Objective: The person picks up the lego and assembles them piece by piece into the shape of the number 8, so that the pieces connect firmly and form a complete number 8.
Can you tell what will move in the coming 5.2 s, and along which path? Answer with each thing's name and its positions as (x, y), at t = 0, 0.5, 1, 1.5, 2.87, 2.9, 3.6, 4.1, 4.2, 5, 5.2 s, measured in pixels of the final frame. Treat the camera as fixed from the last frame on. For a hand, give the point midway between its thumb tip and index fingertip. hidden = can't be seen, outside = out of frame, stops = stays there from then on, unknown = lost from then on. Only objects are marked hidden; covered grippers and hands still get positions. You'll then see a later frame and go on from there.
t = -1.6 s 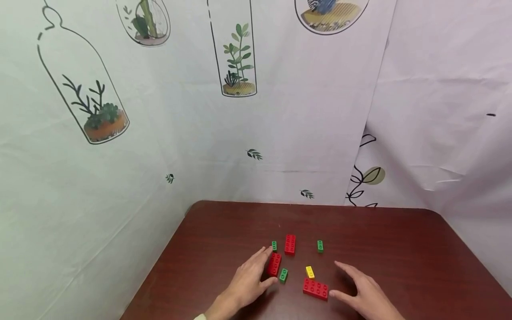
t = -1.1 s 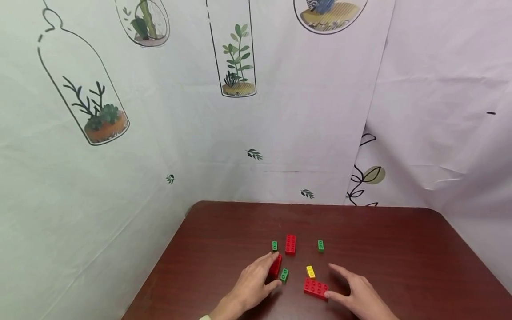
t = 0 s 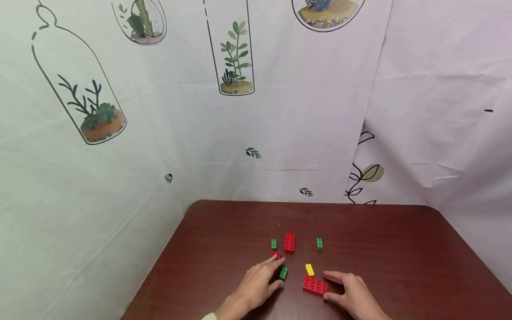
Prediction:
small green lego brick: (283, 273) (283, 273) (284, 274) (285, 275) (289, 271) (289, 271) (293, 274) (297, 276) stops
left hand: (282, 276) (282, 277) (282, 278) (282, 278) (287, 274) (288, 275) (293, 276) (296, 279) (296, 280) (298, 283) (298, 283)

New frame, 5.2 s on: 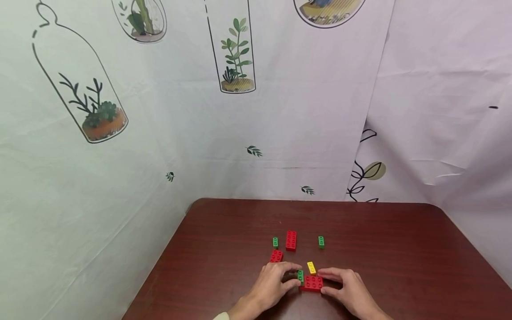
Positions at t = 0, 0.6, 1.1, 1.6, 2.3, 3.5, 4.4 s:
right hand: (316, 287) (316, 287) (315, 287) (316, 287) (315, 287) (316, 286) (321, 263)

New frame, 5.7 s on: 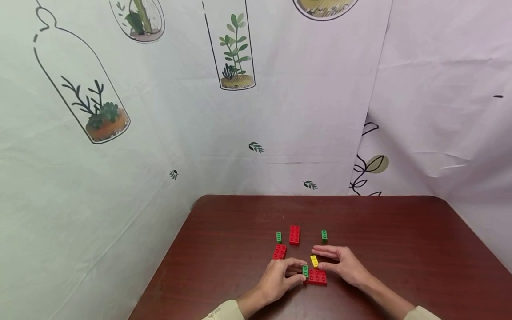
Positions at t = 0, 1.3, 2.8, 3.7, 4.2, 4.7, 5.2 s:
small yellow lego brick: (314, 261) (314, 261) (320, 259) (324, 268) stops
right hand: (313, 259) (311, 262) (317, 259) (320, 269) (320, 273) stops

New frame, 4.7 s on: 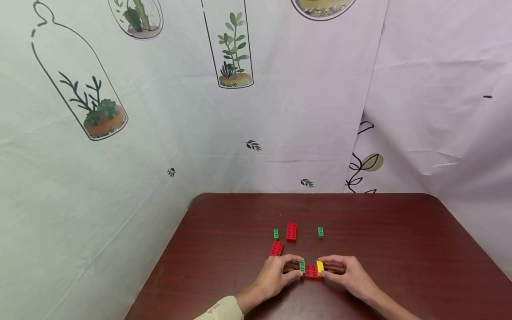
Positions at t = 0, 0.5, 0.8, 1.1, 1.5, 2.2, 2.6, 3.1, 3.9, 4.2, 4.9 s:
left hand: (302, 272) (302, 272) (302, 272) (302, 272) (302, 271) (295, 271) (295, 272) (280, 252) (271, 253) stops
right hand: (317, 270) (317, 269) (317, 271) (317, 271) (316, 272) (308, 273) stops

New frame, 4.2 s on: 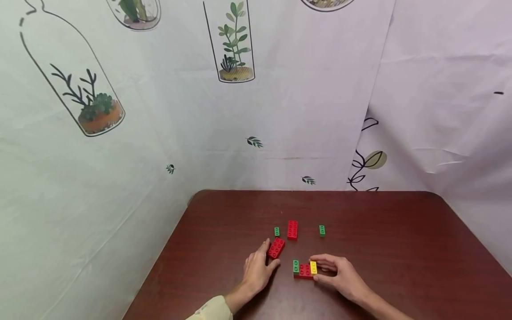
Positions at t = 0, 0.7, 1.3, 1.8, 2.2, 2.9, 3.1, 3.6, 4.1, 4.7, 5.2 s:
large red lego brick: (276, 248) (278, 249) (288, 248) (298, 254) (302, 258) (305, 262) stops
left hand: (271, 253) (272, 253) (284, 254) (292, 261) (295, 264) stops

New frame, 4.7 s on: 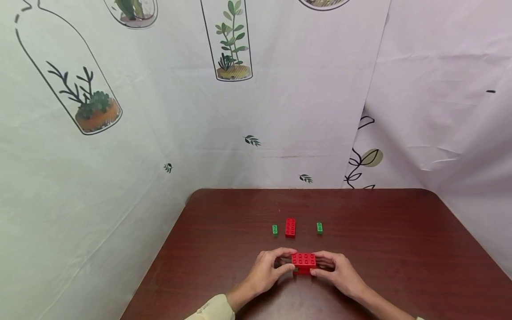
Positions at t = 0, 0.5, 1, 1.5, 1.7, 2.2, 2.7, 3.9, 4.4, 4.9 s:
left hand: (294, 264) (294, 264) (294, 263) (294, 263) (294, 263) (294, 263) (294, 263) (295, 263) (294, 263) (284, 239)

